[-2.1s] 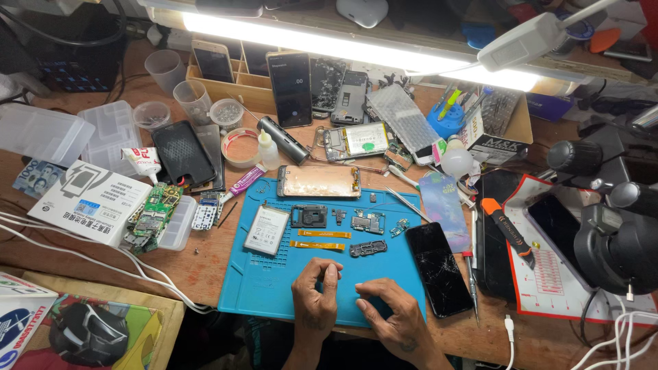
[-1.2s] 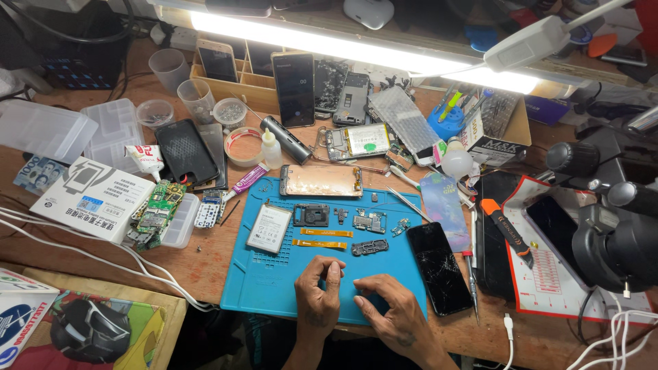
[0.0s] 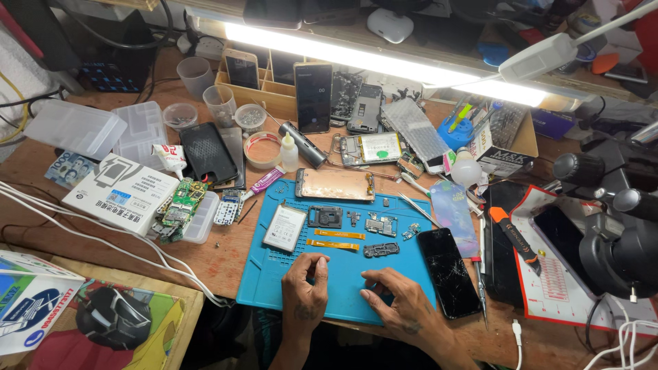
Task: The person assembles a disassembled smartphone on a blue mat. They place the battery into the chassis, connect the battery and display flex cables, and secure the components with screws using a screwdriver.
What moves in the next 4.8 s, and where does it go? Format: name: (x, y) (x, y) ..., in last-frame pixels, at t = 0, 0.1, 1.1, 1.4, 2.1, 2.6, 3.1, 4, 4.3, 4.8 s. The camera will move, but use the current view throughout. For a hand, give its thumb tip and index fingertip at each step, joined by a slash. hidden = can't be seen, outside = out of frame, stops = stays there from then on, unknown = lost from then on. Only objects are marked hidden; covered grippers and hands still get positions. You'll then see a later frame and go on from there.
left hand: (322, 259)/(327, 262) (322, 259)/(327, 261) (320, 258)/(325, 262) (318, 256)/(323, 262) (318, 256)/(323, 261) (320, 257)/(325, 260) (315, 263)/(319, 259) (297, 239)/(276, 220) (299, 243)/(276, 218) (289, 242)/(262, 225)
right hand: (364, 296)/(364, 279) (363, 296)/(363, 277) (340, 138)/(353, 124) (321, 126)/(338, 107) (311, 121)/(331, 107) (353, 180)/(362, 162) (345, 278)/(346, 263) (370, 297)/(372, 291) (375, 293)/(375, 278) (339, 202)/(337, 174)

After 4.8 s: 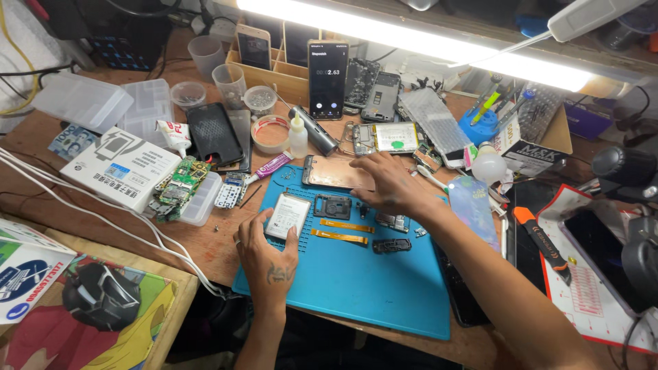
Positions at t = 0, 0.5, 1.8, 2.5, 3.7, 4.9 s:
copper-backed display panel: (341, 173) (341, 172) (368, 252) (358, 271) (363, 273) (368, 281)
black phone chassis frame: (307, 170) (308, 169) (325, 229) (316, 251) (321, 251) (321, 256)
left hand: (295, 231)/(269, 212) (290, 228)/(271, 215) (333, 262)/(326, 244) (310, 278)/(302, 281) (346, 325)/(345, 276) (339, 289)/(340, 247)
right hand: (351, 193)/(350, 163) (357, 197)/(351, 157) (378, 287)/(387, 233) (365, 307)/(377, 253) (366, 316)/(378, 257) (375, 315)/(382, 277)

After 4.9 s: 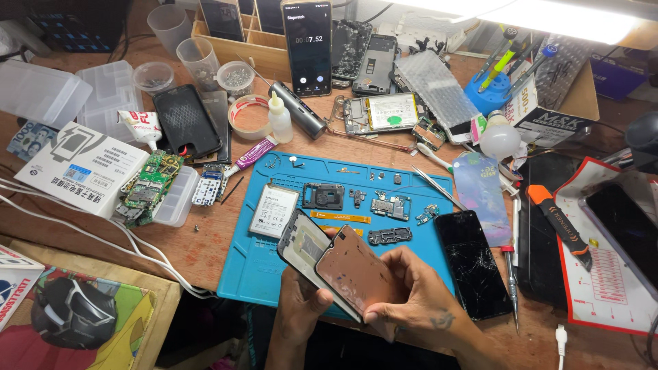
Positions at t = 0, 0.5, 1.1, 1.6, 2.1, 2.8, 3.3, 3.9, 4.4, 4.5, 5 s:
copper-backed display panel: (362, 275) (409, 244) (411, 249) (394, 253) (384, 257) (368, 256) (365, 256) (350, 253) (352, 251) (352, 251) (346, 251)
black phone chassis frame: (309, 252) (313, 263) (326, 265) (335, 266) (337, 265) (344, 261) (344, 261) (341, 257) (342, 256) (342, 256) (335, 257)
left hand: (326, 294)/(330, 242) (303, 288)/(317, 228) (338, 310)/(320, 227) (345, 314)/(332, 231) (349, 310)/(334, 230) (359, 312)/(349, 238) (358, 313)/(347, 237) (364, 305)/(358, 240) (364, 308)/(356, 239) (369, 306)/(358, 233) (362, 297)/(350, 233)
right hand: (369, 315)/(377, 270) (424, 252)/(395, 232) (412, 293)/(393, 234) (388, 307)/(389, 224) (380, 309)/(385, 224) (369, 312)/(372, 233) (365, 310)/(370, 235) (363, 312)/(366, 238) (365, 311)/(362, 256) (364, 309)/(363, 262) (358, 325)/(356, 270)

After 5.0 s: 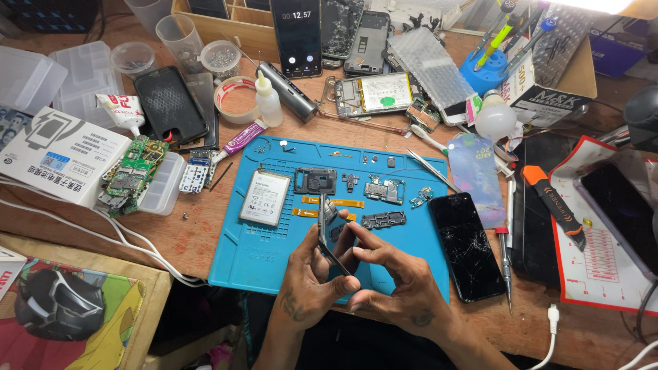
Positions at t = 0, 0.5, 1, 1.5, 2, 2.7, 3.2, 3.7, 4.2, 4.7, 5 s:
black phone chassis frame: (329, 243) (334, 240) (333, 242) (335, 243) (337, 238) (338, 234) stops
left hand: (356, 282)/(344, 218) (316, 261)/(318, 231) (319, 253)/(326, 236) (320, 252)/(327, 237) (338, 280)/(324, 224) (352, 295)/(310, 223) (359, 296)/(313, 226) (363, 293)/(318, 223) (362, 296)/(321, 224) (356, 297)/(316, 225) (356, 294)/(315, 225)
right hand: (353, 309)/(351, 255) (365, 285)/(356, 260) (370, 279)/(355, 254) (367, 288)/(353, 257) (366, 282)/(361, 241) (369, 288)/(365, 237) (370, 283)/(370, 232) (373, 282)/(367, 233) (370, 283)/(366, 234) stops

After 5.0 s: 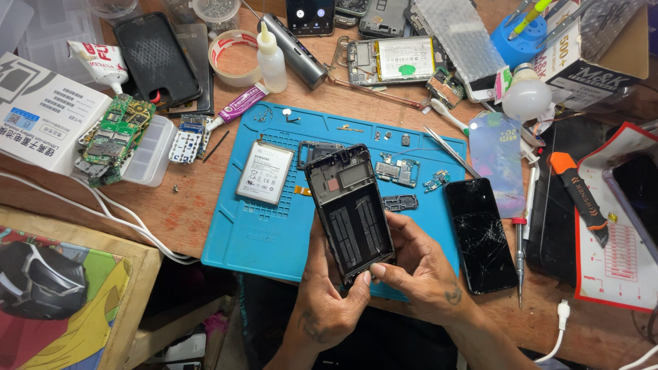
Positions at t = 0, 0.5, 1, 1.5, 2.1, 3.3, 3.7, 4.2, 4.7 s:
black phone chassis frame: (351, 214) (350, 212) (344, 219) (345, 220) (329, 237) (339, 252) (324, 249) (329, 246) (332, 242)
left hand: (364, 279)/(323, 203) (361, 279)/(322, 201) (357, 278)/(324, 199) (355, 279)/(330, 203) (317, 267)/(312, 213) (323, 267)/(305, 219) (322, 274)/(299, 210) (329, 272)/(297, 211) (328, 271)/(298, 212)
right hand: (376, 268)/(372, 217) (376, 269)/(372, 216) (376, 270)/(368, 218) (375, 270)/(369, 222) (375, 281)/(358, 227) (358, 294)/(367, 224) (359, 288)/(369, 223) (431, 185)/(453, 167) (425, 188)/(452, 172)

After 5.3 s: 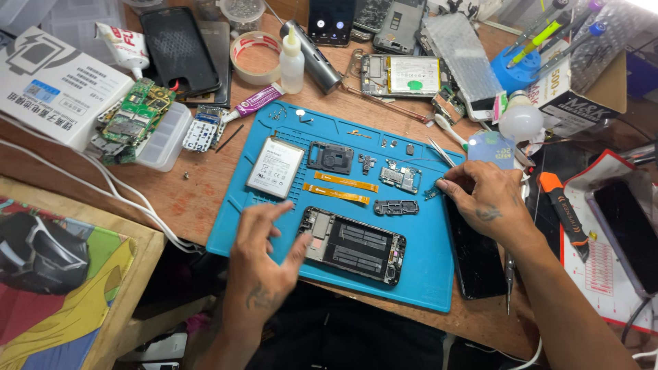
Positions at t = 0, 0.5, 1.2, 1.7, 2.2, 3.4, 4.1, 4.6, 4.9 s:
black phone chassis frame: (352, 247) (352, 247) (352, 247) (352, 247) (352, 247) (352, 247) (342, 251) (338, 245) (340, 244)
white phone battery: (276, 168) (268, 167) (299, 214) (337, 231) (330, 228) (368, 245) (359, 253) stops
left hand: (311, 239)/(289, 205) (283, 190)/(245, 156) (294, 229)/(284, 221) (333, 247)/(333, 242) (327, 245)/(329, 239) (372, 277)/(360, 262) (358, 284)/(318, 227) (357, 280)/(319, 228) (357, 282)/(330, 239)
right hand: (438, 186)/(447, 181) (438, 185)/(450, 174) (396, 247)/(394, 237) (382, 251)/(390, 249) (393, 241)/(399, 238) (391, 255)/(380, 235) (377, 254)/(369, 232) (368, 263)/(364, 225) (367, 264)/(366, 224)

